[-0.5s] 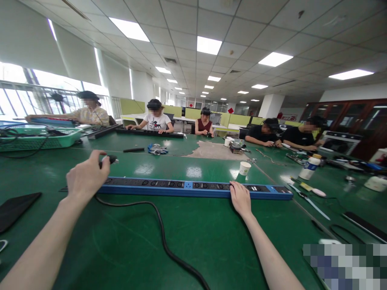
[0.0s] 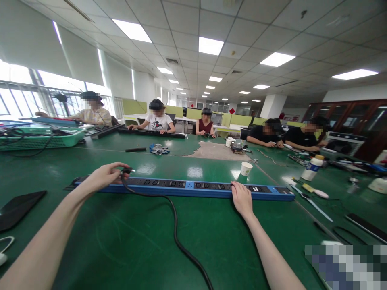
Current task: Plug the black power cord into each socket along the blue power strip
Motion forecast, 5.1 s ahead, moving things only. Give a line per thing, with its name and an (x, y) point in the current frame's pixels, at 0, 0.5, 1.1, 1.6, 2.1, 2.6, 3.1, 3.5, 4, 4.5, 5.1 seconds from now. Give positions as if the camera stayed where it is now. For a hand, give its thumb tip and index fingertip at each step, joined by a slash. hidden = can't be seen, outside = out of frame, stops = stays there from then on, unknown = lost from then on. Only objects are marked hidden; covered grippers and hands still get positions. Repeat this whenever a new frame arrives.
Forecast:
black power cord: (176, 221) (171, 213) (164, 209) (163, 210) (163, 208) (163, 206) (168, 210) (171, 211) (171, 211) (172, 203) (176, 210)

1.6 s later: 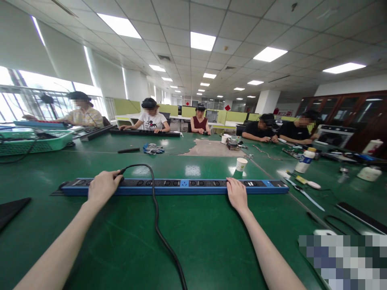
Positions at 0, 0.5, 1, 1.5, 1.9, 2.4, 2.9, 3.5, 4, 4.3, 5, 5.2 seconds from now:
black power cord: (157, 209) (157, 208) (157, 206) (162, 210) (165, 210) (165, 211) (165, 202) (170, 209) (170, 209) (170, 209) (170, 212) (178, 219)

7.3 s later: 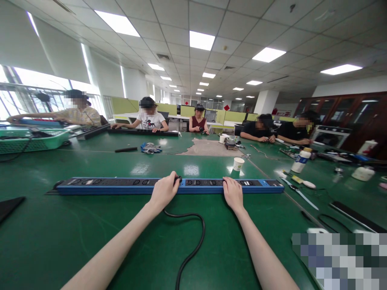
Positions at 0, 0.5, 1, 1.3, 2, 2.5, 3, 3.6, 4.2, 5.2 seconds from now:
black power cord: (203, 230) (211, 231) (219, 234) (218, 232) (228, 238) (234, 239) (228, 234) (226, 232) (221, 230) (204, 215)
left hand: (178, 179)/(176, 179) (182, 179)/(180, 180) (184, 181)/(182, 179) (184, 174)/(181, 172) (207, 186)/(212, 182) (194, 193)/(198, 182) (192, 195)/(197, 182) stops

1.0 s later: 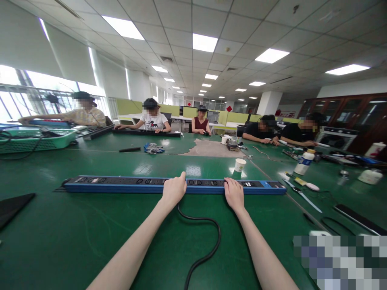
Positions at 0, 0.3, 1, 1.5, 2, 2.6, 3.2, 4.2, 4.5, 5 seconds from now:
black power cord: (220, 234) (219, 231) (228, 238) (234, 239) (229, 234) (227, 232) (222, 230) (206, 216) (206, 215) (205, 213)
left hand: (186, 181)/(184, 179) (186, 174)/(183, 172) (209, 187)/(213, 182) (195, 193)/(199, 182) (194, 195)/(199, 182) stops
right hand: (228, 184)/(225, 180) (228, 184)/(225, 179) (212, 175)/(212, 176) (212, 180)/(211, 178) (209, 182)/(207, 180) (208, 179)/(207, 177) (239, 175)/(233, 172) (226, 175)/(229, 179) (225, 175)/(228, 177) (226, 174)/(228, 175)

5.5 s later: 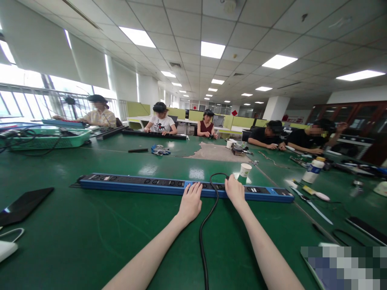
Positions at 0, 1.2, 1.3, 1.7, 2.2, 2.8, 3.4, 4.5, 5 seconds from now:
black power cord: (209, 216) (217, 215) (217, 216) (217, 222) (218, 220) (214, 217) (214, 217) (221, 217) (220, 220)
right hand: (227, 180)/(230, 180) (245, 172)/(246, 174) (252, 174)/(251, 177) (258, 180)/(258, 177) (251, 185)/(249, 181) (249, 186)/(249, 185) (245, 187)/(246, 185) (253, 169)/(251, 168) (269, 187)/(266, 182)

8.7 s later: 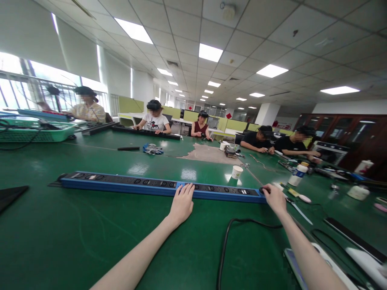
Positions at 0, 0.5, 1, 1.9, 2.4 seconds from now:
right hand: (264, 190)/(263, 189) (261, 190)/(262, 189) (263, 186)/(264, 185) (280, 198)/(271, 191) (271, 187)/(275, 191)

